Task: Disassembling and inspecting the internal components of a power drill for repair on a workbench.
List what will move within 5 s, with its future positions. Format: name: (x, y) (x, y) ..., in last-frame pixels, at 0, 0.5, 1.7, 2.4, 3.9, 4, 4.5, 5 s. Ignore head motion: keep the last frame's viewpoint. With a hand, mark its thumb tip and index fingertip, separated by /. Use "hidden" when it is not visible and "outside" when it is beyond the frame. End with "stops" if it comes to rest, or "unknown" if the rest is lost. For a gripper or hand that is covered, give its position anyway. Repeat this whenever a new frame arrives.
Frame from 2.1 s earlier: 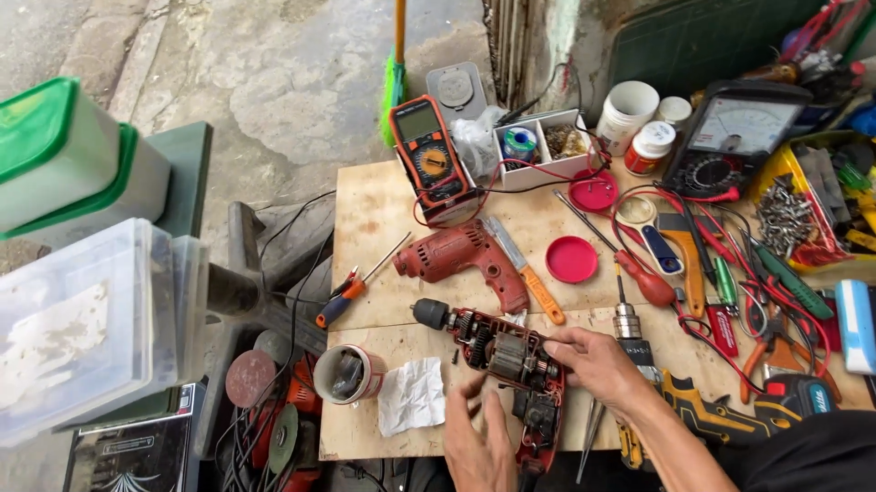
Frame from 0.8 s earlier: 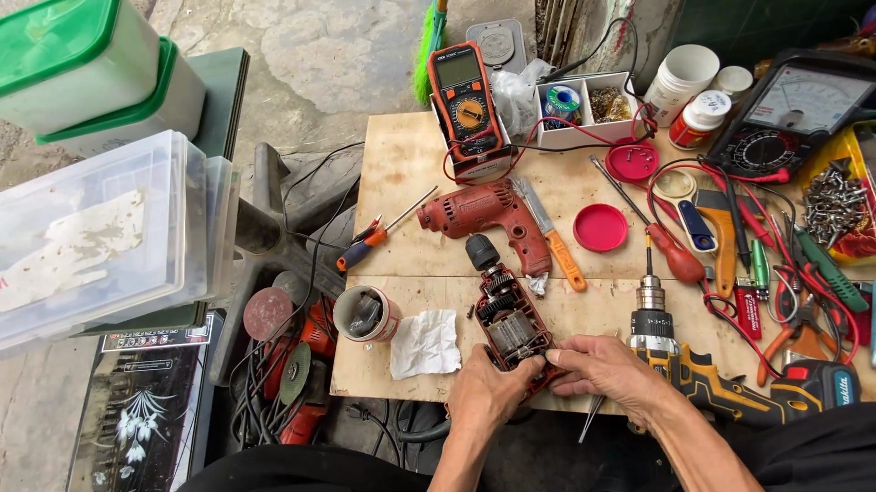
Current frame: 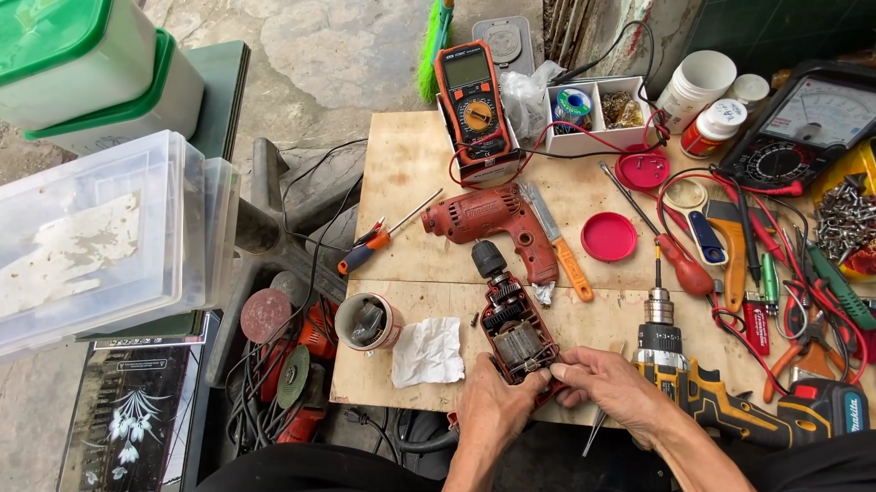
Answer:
opened red drill with exposed motor: (517, 339) (516, 335) (538, 336) stops
metal tweezers: (597, 425) (597, 425) (612, 397) (600, 382) (594, 371) (595, 372) (627, 398) (612, 375)
left hand: (546, 369)/(506, 372) (547, 364)/(504, 362) (575, 348)/(560, 363) (574, 348)/(550, 362) (574, 351)/(535, 357) stops
right hand: (552, 369)/(546, 375) (554, 360)/(545, 368) (621, 390)/(613, 374) (602, 416)/(605, 416) (618, 386)/(628, 417) (616, 383)/(643, 402) (612, 387)/(603, 401) (627, 388)/(615, 385)

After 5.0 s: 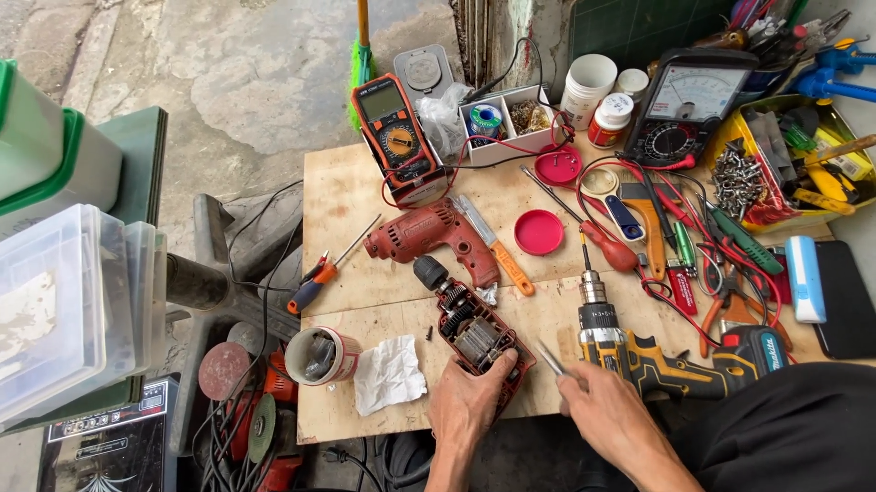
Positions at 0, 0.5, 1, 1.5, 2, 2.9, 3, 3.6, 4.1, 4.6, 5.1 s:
opened red drill with exposed motor: (476, 339) (470, 341) (461, 341) (461, 338) (452, 337) (452, 342) (452, 344) (455, 341) (462, 342) (470, 343) (476, 341)
metal tweezers: (556, 366) (525, 317) (519, 308) stops
left hand: (510, 351)/(482, 361) (500, 354)/(482, 357) (485, 359)/(474, 359) (483, 354)/(471, 357) (471, 337)/(481, 368) (461, 340)/(479, 353) (462, 340)/(478, 356) (469, 343)/(483, 353) (482, 345)/(487, 371) (474, 361)/(492, 378) (475, 384)/(474, 379)
right hand: (564, 376)/(558, 376) (526, 339)/(526, 330) (495, 355)/(488, 351) (493, 349)/(492, 343) (515, 324)/(493, 322) (509, 341)/(479, 325) (510, 342)/(479, 323) (509, 341)/(483, 331) (516, 335)/(495, 338) (518, 329)/(506, 339) (523, 329)/(514, 338)

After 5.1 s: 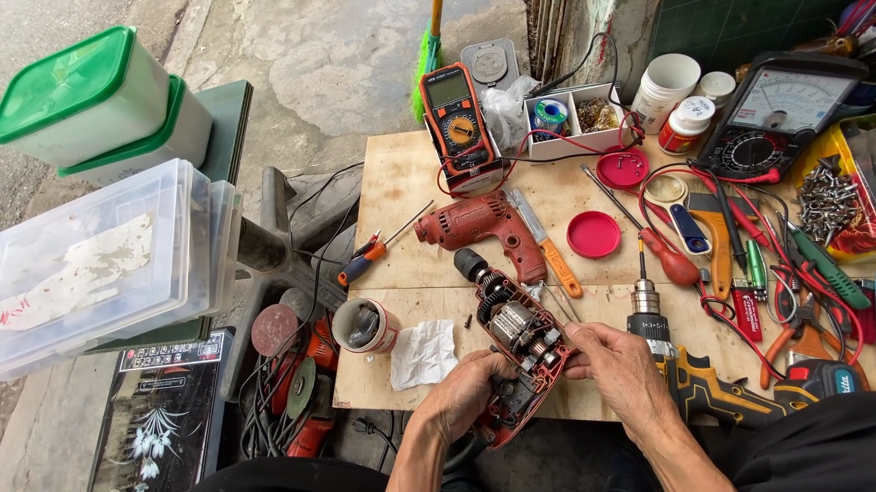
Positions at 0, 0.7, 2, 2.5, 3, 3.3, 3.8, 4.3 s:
opened red drill with exposed motor: (517, 332) (510, 330) (498, 330) (496, 331) (507, 333) stops
left hand: (512, 374)/(511, 368) (522, 361)/(518, 370) (493, 357)/(506, 363) (496, 357)/(507, 364) (513, 361)/(507, 363) (525, 362)/(520, 371) (524, 375)/(526, 365) (533, 349)/(534, 348)
right hand: (568, 326)/(556, 335) (570, 325)/(548, 327) (561, 326)/(534, 326) (565, 323)/(534, 326) (564, 330)/(546, 329) (557, 335)/(545, 334) (548, 345)/(557, 335) (557, 335)/(545, 344)

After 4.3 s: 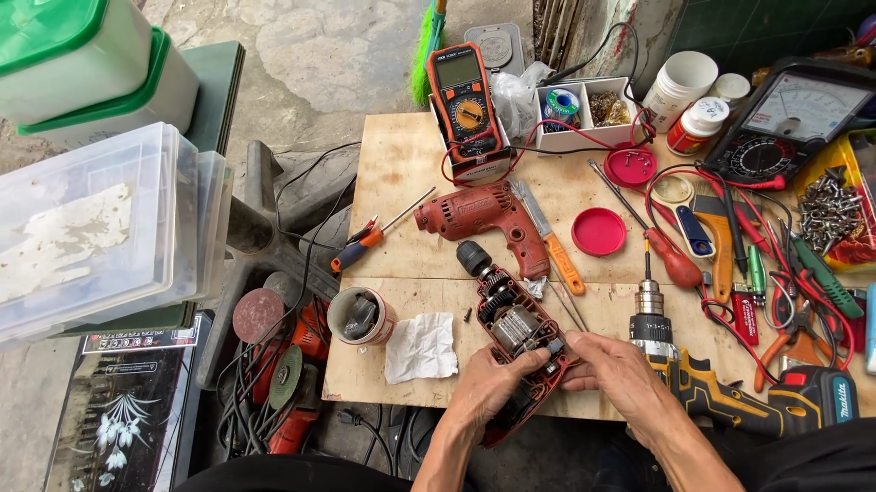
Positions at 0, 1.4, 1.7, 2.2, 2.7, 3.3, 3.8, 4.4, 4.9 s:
metal tweezers: (569, 307) (604, 399) (599, 395) (597, 392) (593, 396) (587, 377) (601, 384) (574, 353) (576, 351)
left hand: (546, 348)/(542, 346) (555, 327)/(547, 338) stops
right hand: (568, 333)/(551, 342) (593, 377)/(582, 397) (589, 376)/(584, 403) (588, 367)/(569, 391) (582, 368)/(568, 392) (585, 373)/(570, 389) (584, 356)/(571, 378) (575, 355)/(564, 379) (580, 356)/(589, 387)

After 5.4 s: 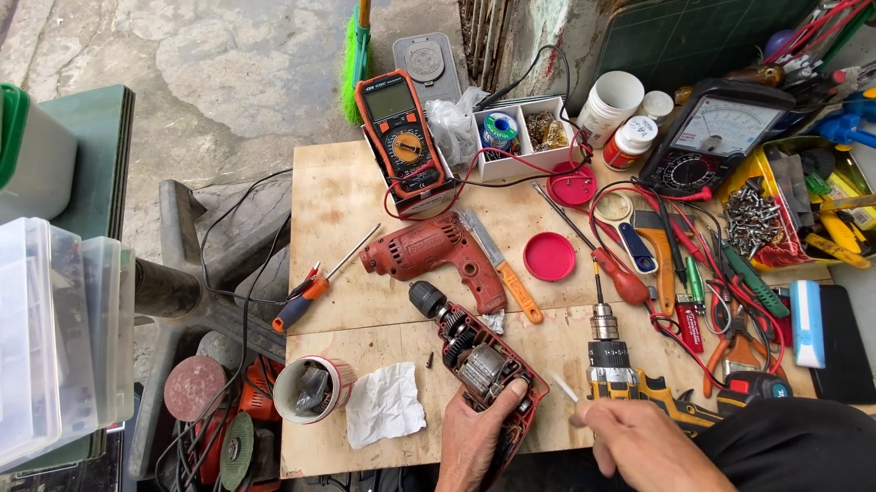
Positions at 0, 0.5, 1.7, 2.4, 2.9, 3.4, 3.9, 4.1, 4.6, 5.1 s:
opened red drill with exposed motor: (483, 369) (486, 375) (493, 385) (494, 377) (494, 375) (499, 372) (494, 371) (496, 369) (496, 369) (498, 390)
metal tweezers: (569, 392) (548, 373) (558, 390) (550, 378) (555, 389) (565, 396) (560, 402) (563, 402) (562, 401) (573, 403)
left hand: (522, 381)/(512, 382) (521, 390)/(512, 386) (533, 395)/(519, 393) (537, 390)/(518, 392) (535, 385)/(510, 387) (542, 385)/(504, 387) (533, 399)/(499, 388) (533, 394)/(498, 388) (533, 393)/(506, 385) (513, 450)/(512, 419)
right hand: (575, 406)/(607, 459) (527, 378)/(519, 384) (576, 411)/(585, 428) (573, 407)/(571, 402) (574, 396)/(594, 419) (581, 400)/(598, 430) (536, 384)/(534, 379) (536, 384)/(533, 377) (535, 381)/(529, 386) (549, 375)/(546, 386)

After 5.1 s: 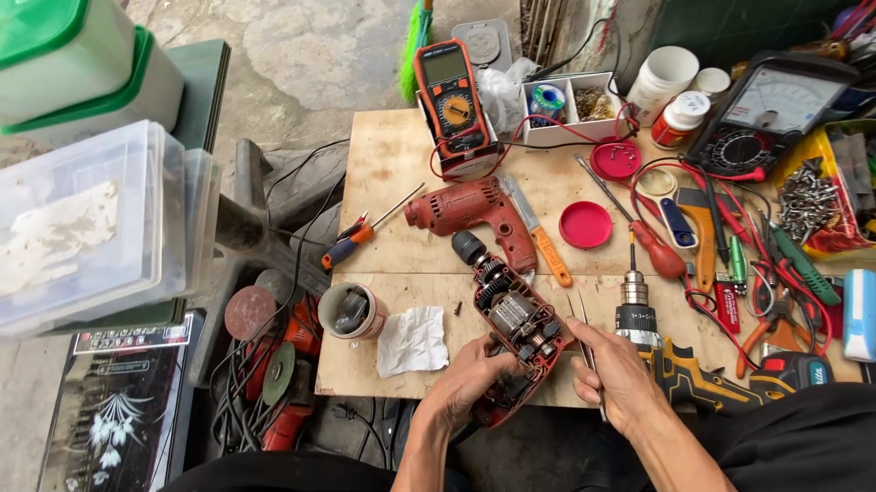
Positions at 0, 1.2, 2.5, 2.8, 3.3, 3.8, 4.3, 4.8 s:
metal tweezers: (589, 353) (584, 340) (589, 332) (580, 280) (586, 269) stops
left hand: (522, 369)/(525, 352) (526, 347)/(530, 343) (531, 343)/(527, 335) (529, 333)/(520, 322) (529, 327)/(512, 334) (540, 316)/(504, 340) stops
right hand: (567, 321)/(563, 333) (546, 327)/(543, 329) (569, 316)/(593, 310) (570, 322)/(578, 292) (552, 322)/(554, 298) stops

